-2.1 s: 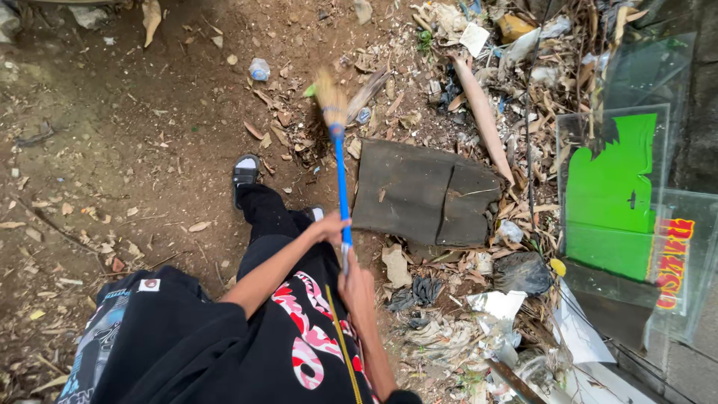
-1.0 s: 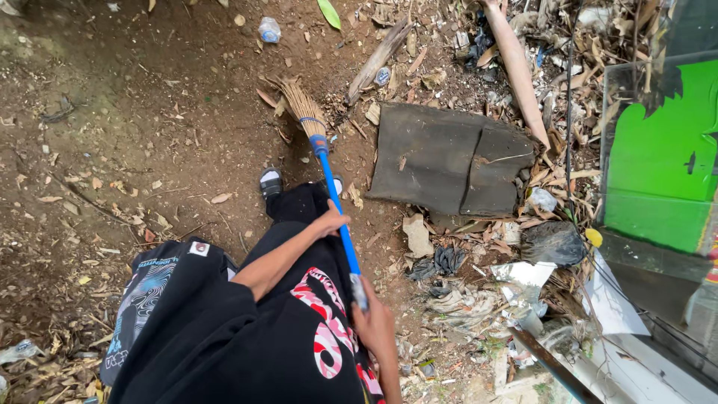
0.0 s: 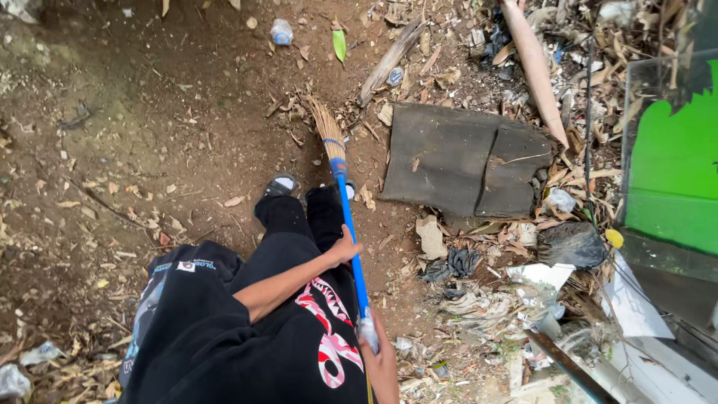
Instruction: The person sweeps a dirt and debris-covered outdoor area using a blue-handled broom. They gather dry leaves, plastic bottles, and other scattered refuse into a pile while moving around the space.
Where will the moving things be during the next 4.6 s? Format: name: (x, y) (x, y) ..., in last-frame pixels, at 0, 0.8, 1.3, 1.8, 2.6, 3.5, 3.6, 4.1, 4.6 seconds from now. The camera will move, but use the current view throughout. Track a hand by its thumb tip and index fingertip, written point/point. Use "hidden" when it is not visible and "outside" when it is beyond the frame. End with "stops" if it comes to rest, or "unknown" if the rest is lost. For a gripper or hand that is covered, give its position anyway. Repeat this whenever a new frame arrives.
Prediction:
blue-handled straw broom: (348, 219) (340, 206) (304, 145) (293, 140) (293, 151) (301, 140) (316, 156) (331, 217) (339, 220)
green leaf: (339, 45) (339, 45) (339, 45) (339, 45) (375, 110) (392, 184) stops
small bunch of dry leaves: (314, 112) (342, 128) (344, 118) (344, 118) (336, 108) (353, 208) (353, 208) (368, 195) (350, 185)
left hand: (367, 242)/(341, 216) (351, 232)/(344, 223) (305, 175)/(294, 162) (291, 173)/(279, 159) (295, 174)/(289, 152) (303, 151)/(296, 137) (312, 170)/(305, 153) (328, 231)/(310, 204) (338, 234)/(323, 218)
right hand: (361, 336)/(374, 311) (334, 309)/(347, 286) (286, 255)/(304, 238) (263, 223)/(278, 208) (264, 222)/(274, 207) (287, 207)/(289, 195) (297, 219)/(300, 208) (328, 299)/(331, 279) (332, 286)/(335, 272)

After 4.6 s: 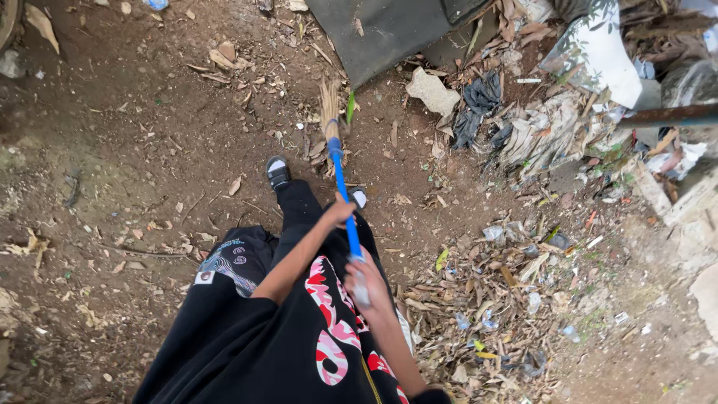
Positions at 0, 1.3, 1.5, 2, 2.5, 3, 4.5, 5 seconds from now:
blue-handled straw broom: (342, 191) (270, 180) (235, 151) (332, 210) (252, 182) (304, 194) (311, 204) (270, 142)
left hand: (358, 204)/(339, 195) (296, 189)/(268, 180) (269, 160)/(249, 157) (355, 221)/(339, 217) (280, 186)/(275, 194) (331, 208)/(321, 203) (337, 207)/(332, 206) (297, 151)/(292, 148)
right hand: (355, 262)/(356, 245) (315, 257)/(311, 237) (284, 221)/(280, 205) (351, 294)/(353, 269) (285, 241)/(283, 227) (329, 279)/(330, 255) (338, 269)/(337, 252) (296, 216)/(295, 199)

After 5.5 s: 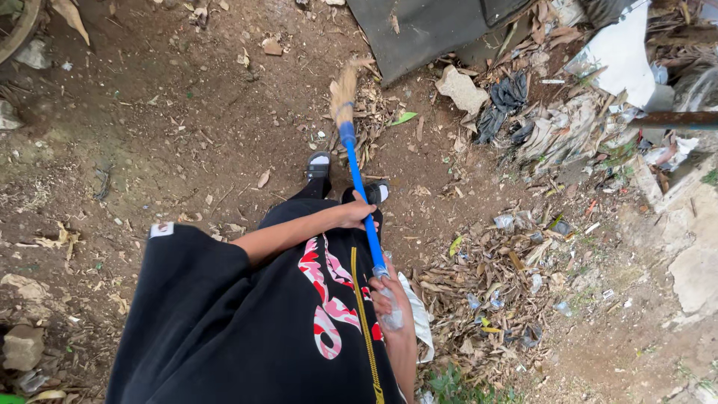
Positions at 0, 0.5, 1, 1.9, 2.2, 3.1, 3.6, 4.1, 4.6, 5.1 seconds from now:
blue-handled straw broom: (360, 191) (334, 157) (381, 212) (405, 216) (356, 176) (369, 181) (412, 225) (376, 179) (431, 225) (423, 204)
green leaf: (403, 118) (403, 118) (403, 118) (403, 118) (403, 118) (403, 118) (409, 126) (415, 134) (422, 143) (438, 155)
small bunch of dry leaves: (365, 123) (363, 144) (363, 133) (353, 142) stops
left hand: (376, 205)/(356, 194) (355, 170)/(351, 172) (393, 225)/(371, 216) (412, 233)/(386, 220) (368, 192)/(357, 191) (372, 199)/(357, 195) (415, 241)/(394, 222) (379, 190)/(367, 185) (429, 235)/(411, 220) (418, 216)/(402, 206)
right hand: (385, 279)/(381, 257) (362, 229)/(359, 214) (417, 300)/(412, 276) (432, 309)/(431, 286) (393, 261)/(390, 241) (401, 273)/(399, 251) (416, 306)/(420, 285) (399, 260)/(398, 240) (443, 294)/(442, 278) (449, 278)/(443, 261)

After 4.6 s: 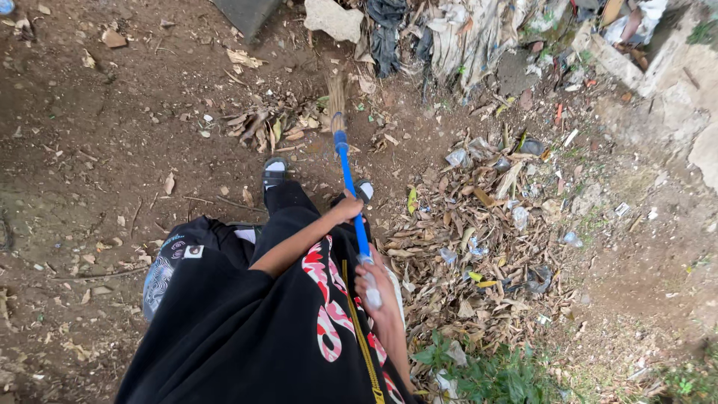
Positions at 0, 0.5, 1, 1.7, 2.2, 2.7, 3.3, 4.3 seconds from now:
blue-handled straw broom: (350, 189) (329, 169) (414, 235) (432, 232) (410, 212) (419, 226) (407, 226) (430, 223)
green leaf: (323, 101) (340, 108) (340, 108) (413, 169) (431, 180) (422, 170) (406, 216) (406, 216)
left hand: (363, 198)/(343, 189) (343, 183)/(326, 178) (421, 240)/(416, 239) (444, 233)/(442, 241) (415, 219)/(403, 210) (422, 232)/(419, 234) (405, 234)/(392, 224) (418, 237)/(405, 219)
right hand: (366, 264)/(368, 245) (365, 244)/(361, 226) (419, 294)/(419, 274) (431, 283)/(431, 267) (431, 296)/(425, 272) (418, 284)/(421, 268) (431, 314)/(428, 290) (444, 314)/(441, 291)

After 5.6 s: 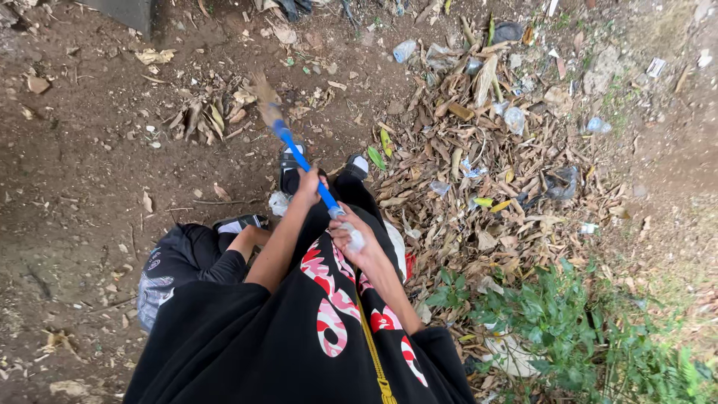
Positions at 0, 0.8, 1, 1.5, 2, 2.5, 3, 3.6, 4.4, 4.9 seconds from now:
blue-handled straw broom: (305, 166) (289, 137) (242, 125) (262, 142) (254, 141) (324, 168) (259, 147) (358, 180) (357, 198) (337, 160)
left hand: (321, 160)/(314, 162) (321, 150)/(318, 154) (282, 136)/(277, 144) (294, 144)/(298, 164) (291, 156)/(292, 168) (356, 190)/(349, 201) (306, 169)/(301, 177) (379, 205)/(369, 213) (366, 212)/(357, 218) (355, 183)/(333, 177)
right hand: (344, 219)/(340, 203) (335, 203)/(332, 186) (302, 191)/(306, 164) (304, 196)/(304, 176) (288, 212)/(293, 186) (344, 229)/(351, 206) (300, 215)/(301, 188) (355, 252)/(371, 226) (340, 239)/(345, 232) (357, 235)/(357, 216)

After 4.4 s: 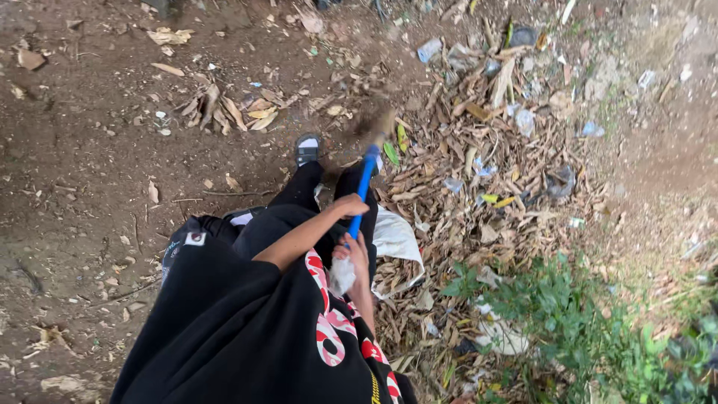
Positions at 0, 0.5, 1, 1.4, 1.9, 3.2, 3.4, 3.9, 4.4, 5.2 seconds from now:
blue-handled straw broom: (361, 196) (342, 159) (404, 208) (394, 186) (402, 193) (281, 169) (302, 162) (247, 170) (322, 168) (353, 179)
small bunch of dry leaves: (228, 108) (228, 108) (228, 108) (228, 108) (228, 108) (190, 108) (199, 56) (211, 49) (248, 42) (307, 57)
left hand: (368, 210)/(359, 216) (356, 182)/(332, 175) (415, 227)/(402, 232) (402, 205)/(390, 200) (410, 200)/(406, 207) (305, 159)/(306, 167) (325, 154)/(329, 161) (265, 161)/(263, 167) (356, 183)/(346, 181) (376, 191)/(354, 182)
right hand: (347, 237)/(350, 230) (365, 233)/(364, 215) (397, 261)/(402, 247) (404, 255)/(405, 237) (387, 230)/(390, 220) (327, 218)/(324, 197) (343, 229)/(340, 201) (294, 205)/(289, 190) (366, 242)/(364, 219) (376, 249)/(376, 225)

